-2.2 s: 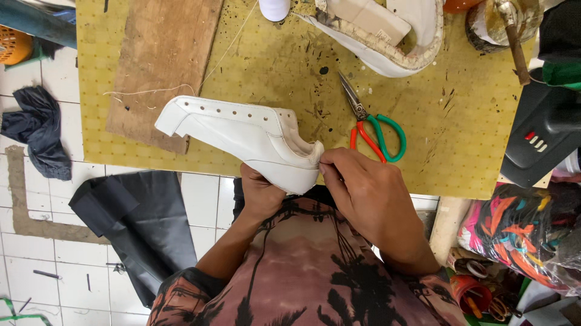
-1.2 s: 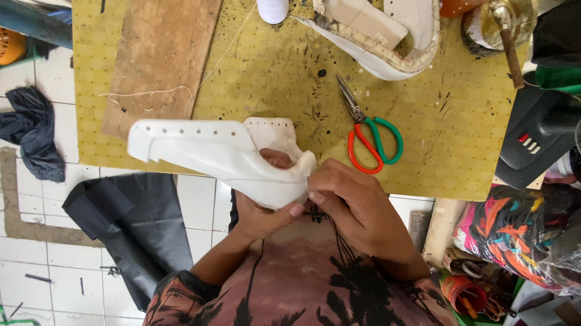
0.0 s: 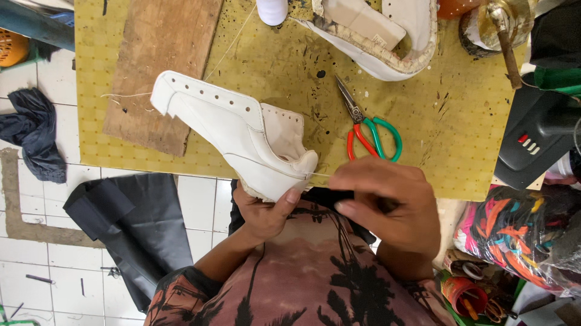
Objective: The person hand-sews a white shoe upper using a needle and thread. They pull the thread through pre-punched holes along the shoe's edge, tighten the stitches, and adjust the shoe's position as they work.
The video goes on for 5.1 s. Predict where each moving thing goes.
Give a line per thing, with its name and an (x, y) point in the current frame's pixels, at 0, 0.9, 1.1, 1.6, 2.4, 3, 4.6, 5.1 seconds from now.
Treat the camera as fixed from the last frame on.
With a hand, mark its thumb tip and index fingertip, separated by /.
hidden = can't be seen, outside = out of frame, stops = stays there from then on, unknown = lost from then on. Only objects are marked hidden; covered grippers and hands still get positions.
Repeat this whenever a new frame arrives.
white leather shoe upper: (238, 134) (248, 126) (254, 135) (271, 139) (252, 160) (242, 173) (232, 170) (235, 174)
sewing awl with dark handle: (381, 203) hidden hidden (347, 179) (346, 181) hidden hidden (297, 199)
white sewing thread: (325, 176) (201, 132) (353, 144) (209, 132) (286, 159) (280, 165) (257, 173) (265, 179)
left hand: (296, 195)/(280, 189) (294, 197)/(287, 191) (286, 195)/(271, 196) (280, 187)/(287, 171) (275, 180)/(283, 161) (281, 206)/(284, 181) (257, 188)/(272, 199) (261, 187)/(277, 198)
right hand: (339, 207)/(338, 170) (333, 152)/(332, 149) (409, 128)/(405, 127) (314, 178)/(313, 155) (308, 173)/(306, 173) (319, 181)/(313, 188) (308, 218)/(301, 202) (312, 212)/(303, 199)

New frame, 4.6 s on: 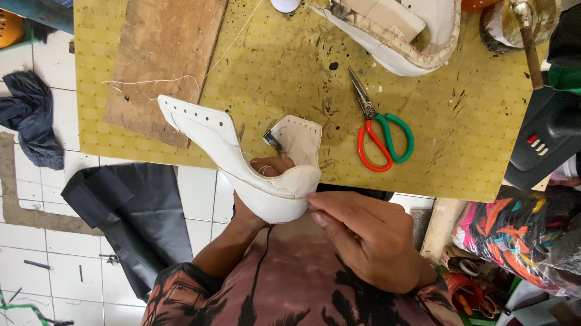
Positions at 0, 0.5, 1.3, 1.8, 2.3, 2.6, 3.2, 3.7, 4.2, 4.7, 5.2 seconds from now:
white leather shoe upper: (238, 165) (241, 168) (238, 171) (238, 172) (239, 172) (246, 167) (255, 157) (261, 143) (272, 131) (260, 145) (255, 140)
sewing awl with dark handle: hidden (308, 199) hidden hidden (315, 201) (326, 202) (332, 198) (336, 185) (340, 173) (333, 178) hidden
white sewing thread: (265, 169) (272, 176) (273, 179) (275, 180) (281, 180) (295, 180) (306, 175) (191, 81) stops
left hand: (264, 185)/(278, 196) (267, 183)/(283, 194) (260, 191)/(288, 197) (266, 188)/(291, 198) (287, 191)/(301, 197) (307, 198)/(315, 198) (317, 210)/(323, 191) (320, 190)/(328, 176) (286, 178)/(294, 160) (299, 189)/(291, 173) (297, 185)/(280, 204)
right hand: (319, 219)/(312, 203) (323, 213)/(315, 199) (331, 213)/(312, 200) (334, 213)/(313, 202) (337, 213)/(318, 202) (342, 216)/(332, 203) (344, 205)/(344, 204) (343, 191)/(345, 195) (365, 182)/(357, 183) (347, 183)/(352, 189) (330, 181)/(337, 182)

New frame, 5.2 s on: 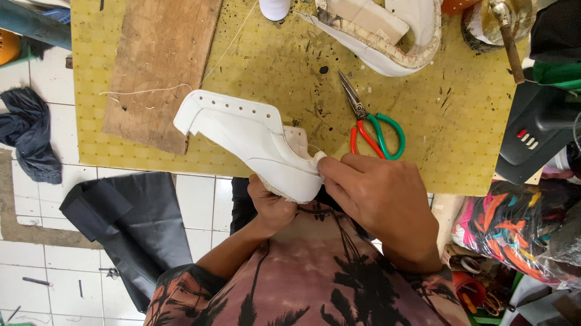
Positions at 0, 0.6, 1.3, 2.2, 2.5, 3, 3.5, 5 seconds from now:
white leather shoe upper: (251, 143) (252, 144) (257, 158) (246, 132) (259, 135) (277, 143) (270, 153) (241, 167)
white sewing thread: (186, 87) (330, 178) (325, 181) (317, 153) (349, 144) (213, 131) (211, 130) (278, 170)
left hand: (295, 185)/(278, 204) (283, 181)/(290, 168) (292, 197)/(295, 169) (306, 195)/(295, 161) (306, 196)/(286, 170) (279, 183)/(286, 177) (257, 161)/(274, 153) (292, 197)/(300, 172)
right hand: (325, 178)/(332, 179) (339, 185)/(329, 190) (338, 189)/(327, 194) (329, 176)/(310, 164) (371, 149)/(374, 140) (320, 180)/(317, 154) (317, 183)/(315, 160) (323, 183)/(319, 189)

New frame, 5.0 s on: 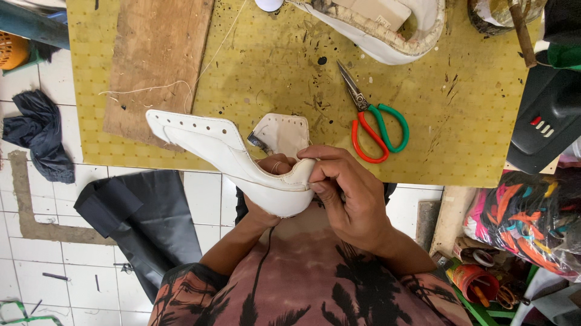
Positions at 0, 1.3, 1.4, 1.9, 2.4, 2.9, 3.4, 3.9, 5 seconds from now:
white leather shoe upper: (238, 165) (242, 152) (241, 152) (242, 153) (240, 153) (241, 139) (257, 135) (269, 127) (259, 132)
sewing awl with dark handle: hidden (305, 186) (304, 185) (304, 185) (312, 181) (320, 178) (352, 183) (354, 175) hidden
white sewing thread: (277, 167) (175, 86) (175, 86) (175, 86) (175, 86) (175, 86) (175, 86) (175, 86) (212, 130)
left hand: (293, 193)/(300, 168) (297, 194)/(289, 177) (298, 195)/(290, 178) (297, 192)/(291, 176) (298, 193)/(290, 176) (314, 187)/(306, 183) (324, 188)/(316, 175) (297, 173)/(282, 188) (310, 168)/(297, 179)
right hand: (318, 180)/(315, 186) (317, 193)/(308, 180) (316, 191)/(307, 179) (318, 187)/(306, 177) (319, 188)/(306, 179) (331, 182)/(320, 177) (334, 174)/(331, 178) (338, 170)/(335, 167) (339, 166)/(337, 162)

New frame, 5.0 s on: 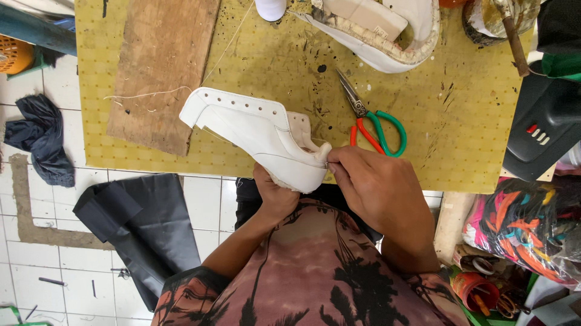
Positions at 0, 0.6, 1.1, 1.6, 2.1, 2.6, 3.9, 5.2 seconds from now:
white leather shoe upper: (259, 138) (258, 133) (255, 141) (255, 141) (256, 124) (258, 127) (278, 153) (249, 169)
sewing awl with dark handle: hidden hidden (351, 183) (367, 189) (383, 196) hidden (354, 184) hidden
white sewing thread: (213, 134) (212, 135) (313, 177) (326, 173) (327, 188) (324, 152) (209, 143) (310, 199)
left hand: (309, 173)/(296, 184) (301, 172)/(279, 193) (303, 207)/(292, 152) (310, 198)/(295, 166) (299, 188)/(288, 178) (301, 192)/(292, 176) (261, 179)/(286, 142) (276, 188)/(294, 152)
right hand: (337, 171)/(335, 166) (330, 169)/(324, 165) (326, 181)/(318, 189) (336, 176)/(330, 178) (338, 195)/(345, 175) (331, 161)/(321, 157) (315, 183)/(318, 157) (323, 204)/(323, 206)

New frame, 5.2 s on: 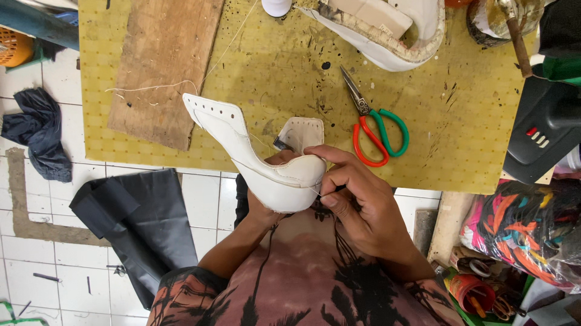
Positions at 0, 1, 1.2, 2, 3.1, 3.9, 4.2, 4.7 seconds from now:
white leather shoe upper: (252, 163) (258, 153) (252, 145) (243, 156) (239, 162) (257, 141) (261, 136) (280, 141)
white sewing thread: (316, 191) (320, 183) (184, 80) stops
left hand: (278, 183)/(297, 148) (291, 216)/(284, 168) (292, 193)/(290, 177) (294, 199)/(292, 177) (301, 204)/(294, 180) (318, 183)/(317, 173) (320, 185)/(320, 174) (303, 167)/(315, 151)
right hand: (328, 197)/(327, 200) (332, 188)/(329, 193) (352, 155)/(353, 147) (323, 193)/(311, 177) (333, 194)/(317, 179) (338, 170)/(329, 169) (337, 167)/(331, 166) (347, 171)/(340, 168)

